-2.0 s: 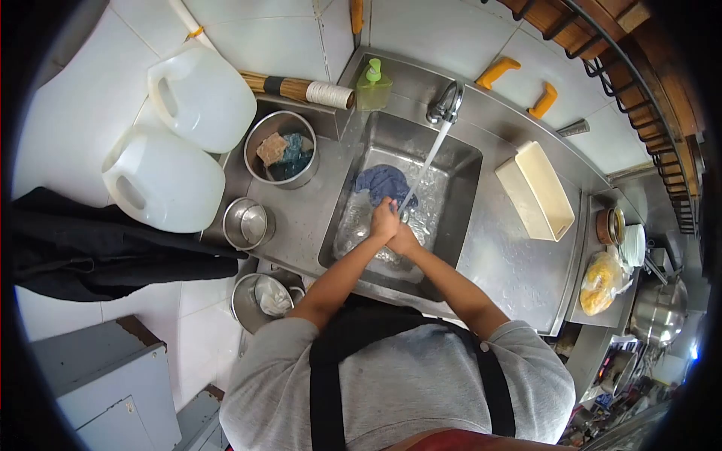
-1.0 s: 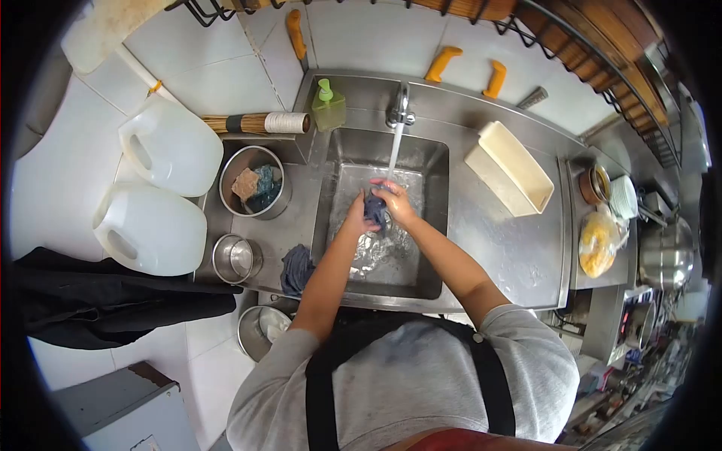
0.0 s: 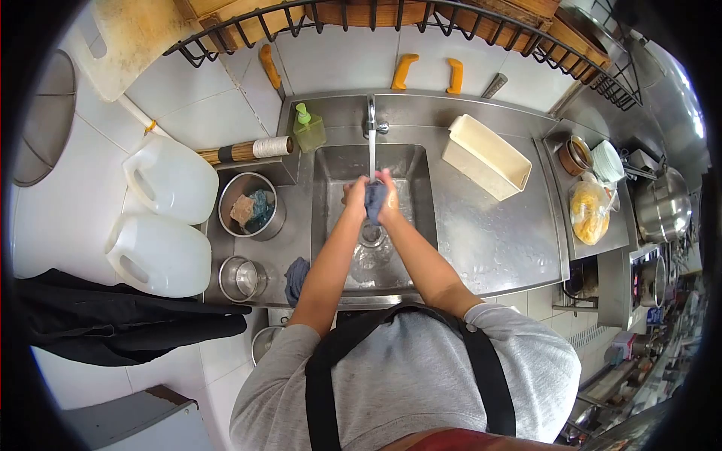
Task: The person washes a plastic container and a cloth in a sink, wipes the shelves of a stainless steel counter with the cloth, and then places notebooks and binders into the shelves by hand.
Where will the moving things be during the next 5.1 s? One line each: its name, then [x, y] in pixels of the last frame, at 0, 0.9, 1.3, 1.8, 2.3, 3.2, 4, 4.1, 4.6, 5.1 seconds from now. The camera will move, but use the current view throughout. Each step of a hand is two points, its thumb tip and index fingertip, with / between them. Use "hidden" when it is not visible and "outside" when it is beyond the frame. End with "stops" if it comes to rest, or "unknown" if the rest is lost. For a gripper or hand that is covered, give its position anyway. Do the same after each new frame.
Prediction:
blue cloth: [375, 200] [374, 187] [369, 186] [372, 196] [371, 161] [371, 185] [369, 175] [381, 190] [372, 193] [362, 158]
left hand: [365, 175]/[367, 181] [367, 162]/[371, 176] [344, 177]/[335, 173] [371, 163]/[373, 162] [361, 135]/[360, 136] [373, 170]/[373, 168] [367, 155]/[364, 153] [370, 172]/[367, 172] [359, 168]/[371, 166] [359, 157]/[371, 156]
right hand: [385, 172]/[373, 177] [368, 173]/[380, 174] [394, 168]/[397, 159] [385, 151]/[383, 141] [401, 157]/[381, 160] [377, 158]/[380, 158] [372, 172]/[375, 164] [380, 153]/[380, 142] [354, 146]/[362, 152] [353, 144]/[358, 154]

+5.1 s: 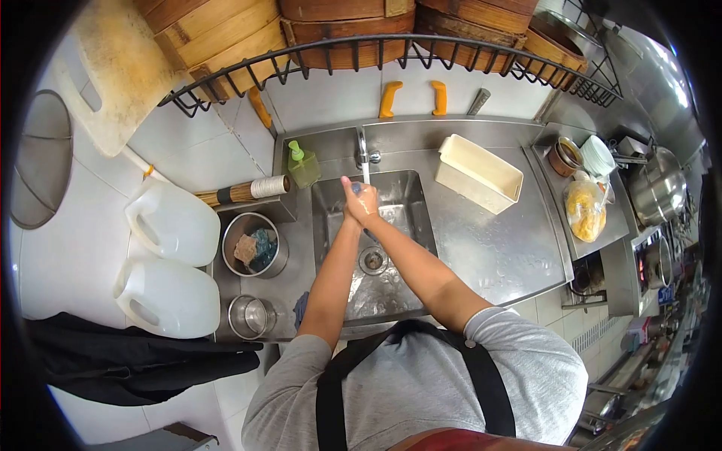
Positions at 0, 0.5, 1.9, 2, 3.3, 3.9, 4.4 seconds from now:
blue cloth: [358, 189] [373, 219] [373, 226] [362, 239] [373, 227] [379, 192] [365, 210]
left hand: [354, 189]/[366, 187] [358, 174]/[366, 186] [349, 172]/[359, 191] [346, 169]/[356, 189] [366, 194]/[359, 198] [362, 181]/[366, 186] [361, 194]/[366, 195]
right hand: [347, 178]/[353, 187] [363, 191]/[368, 196] [364, 189]/[362, 198] [357, 199]/[365, 205] [364, 180]/[360, 183] [370, 182]/[374, 185] [369, 185]/[367, 187]

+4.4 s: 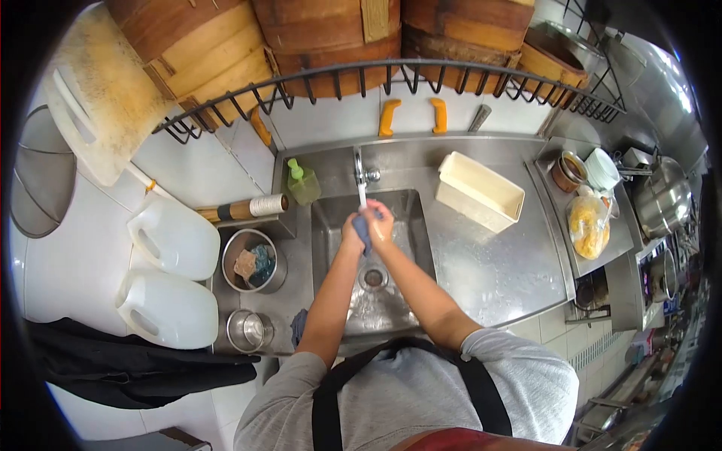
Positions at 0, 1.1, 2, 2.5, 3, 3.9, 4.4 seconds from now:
blue cloth: [362, 230] [368, 218] [375, 223] [378, 221] [371, 208] [371, 207] [377, 221]
left hand: [359, 213]/[364, 214] [358, 208]/[365, 208] [380, 177]/[373, 187] [355, 191]/[375, 201] [355, 204]/[364, 205] [359, 204]/[367, 203] [362, 208]/[369, 207]
right hand: [366, 206]/[364, 207] [368, 196]/[364, 203] [402, 203]/[382, 203] [394, 193]/[383, 200] [362, 197]/[365, 205] [367, 204]/[368, 203] [383, 198]/[379, 193]

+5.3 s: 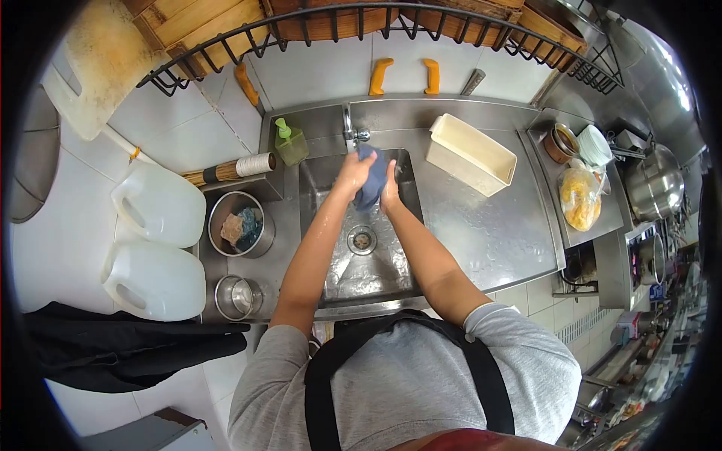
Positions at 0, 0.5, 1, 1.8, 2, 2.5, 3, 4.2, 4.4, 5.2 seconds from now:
blue cloth: [371, 177] [362, 175] [353, 179] [357, 195] [358, 195] [371, 167] [348, 169] [349, 170] [349, 192] [378, 183]
left hand: [372, 153]/[373, 157] [355, 165]/[360, 168] [342, 173]/[352, 180] [351, 162]/[343, 167] [354, 167]/[352, 164] [344, 153]/[354, 157] [337, 163]/[348, 166] [337, 164]/[340, 165] [336, 166]/[340, 168] [371, 183]/[369, 176]
right hand: [393, 160]/[372, 160] [367, 154]/[368, 166] [348, 170]/[350, 174] [347, 160]/[345, 159] [355, 155]/[350, 158] [363, 159]/[364, 159] [336, 162]/[346, 161] [346, 155]/[347, 159] [352, 158]/[354, 163] [387, 168]/[381, 171]

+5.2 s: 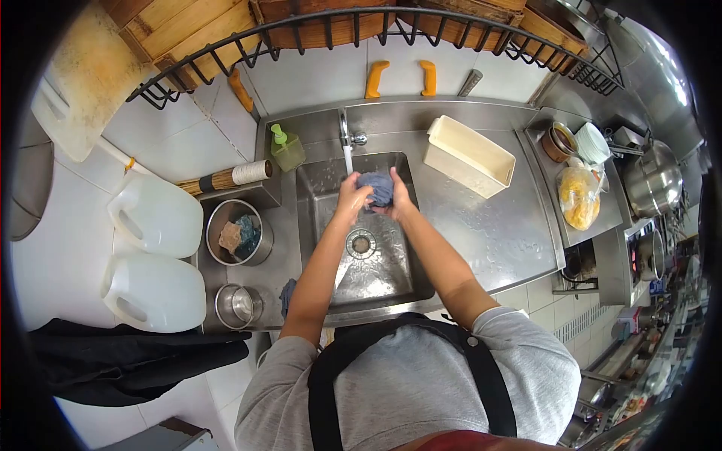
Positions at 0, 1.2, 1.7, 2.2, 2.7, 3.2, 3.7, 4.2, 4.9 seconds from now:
blue cloth: [287, 295] [287, 295] [297, 283] [308, 310] [303, 297] [278, 306] [315, 290] [551, 274] [642, 370]
blue cloth: [376, 188] [364, 208] [294, 277] [294, 294] [296, 261] [271, 270] [313, 250] [559, 240] [644, 371]
cream rectangular plastic container: [469, 156] [469, 156] [469, 156] [469, 156] [469, 156] [409, 180] [426, 193] [612, 295] [596, 419]
chrome faucet handle: [360, 139] [360, 139] [359, 136] [365, 138] [381, 139] hidden hidden hidden hidden
left hand: [369, 189]/[367, 181] [367, 198]/[361, 203] [314, 275]/[287, 268] [302, 307]/[284, 304] [295, 274]/[288, 269] [269, 282]/[264, 275] [312, 261]/[304, 255] [561, 245]/[552, 238] [643, 369]/[645, 366]
right hand: [385, 173]/[378, 176] [353, 241]/[358, 229] [358, 145]/[361, 128] [365, 144]/[378, 139] [468, 172]/[474, 167] [439, 202]/[439, 195] [474, 217]/[458, 207] [616, 323]/[619, 317] [594, 422]/[593, 424]

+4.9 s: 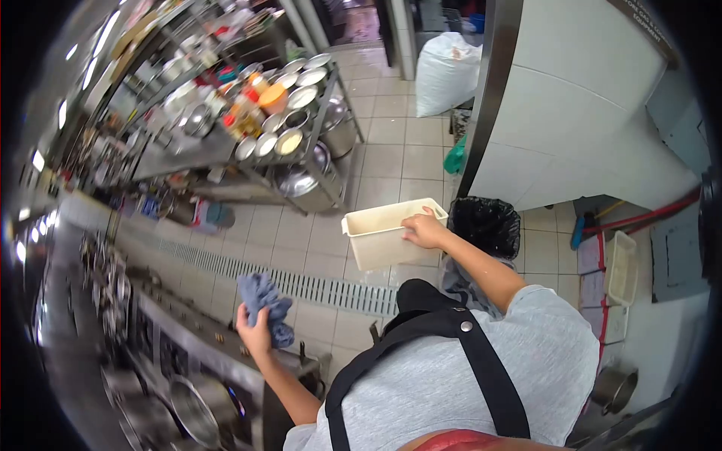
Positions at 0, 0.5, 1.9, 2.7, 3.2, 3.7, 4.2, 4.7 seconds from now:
blue cloth: [279, 327] [315, 136] [350, 31] hidden hidden [350, 5] [318, 32] [267, 41]
blue cloth: [258, 294] [313, 99] [355, 18] hidden hidden outside [312, 11] [276, 26]
cream rectangular plastic container: [394, 235] [401, 109] [450, 2] [524, 5] outside hidden hidden hidden
left hand: [265, 310]/[253, 303] [311, 104]/[306, 103] [354, 17]/[352, 20] outside outside outside [316, 14]/[312, 14] [275, 28]/[274, 26]
right hand: [406, 238]/[404, 230] [405, 110]/[409, 106] [446, 6]/[450, 6] [523, 2]/[524, 4] [514, 2]/[516, 1] outside/[363, 0] [308, 5]/[308, 9] [277, 25]/[276, 29]

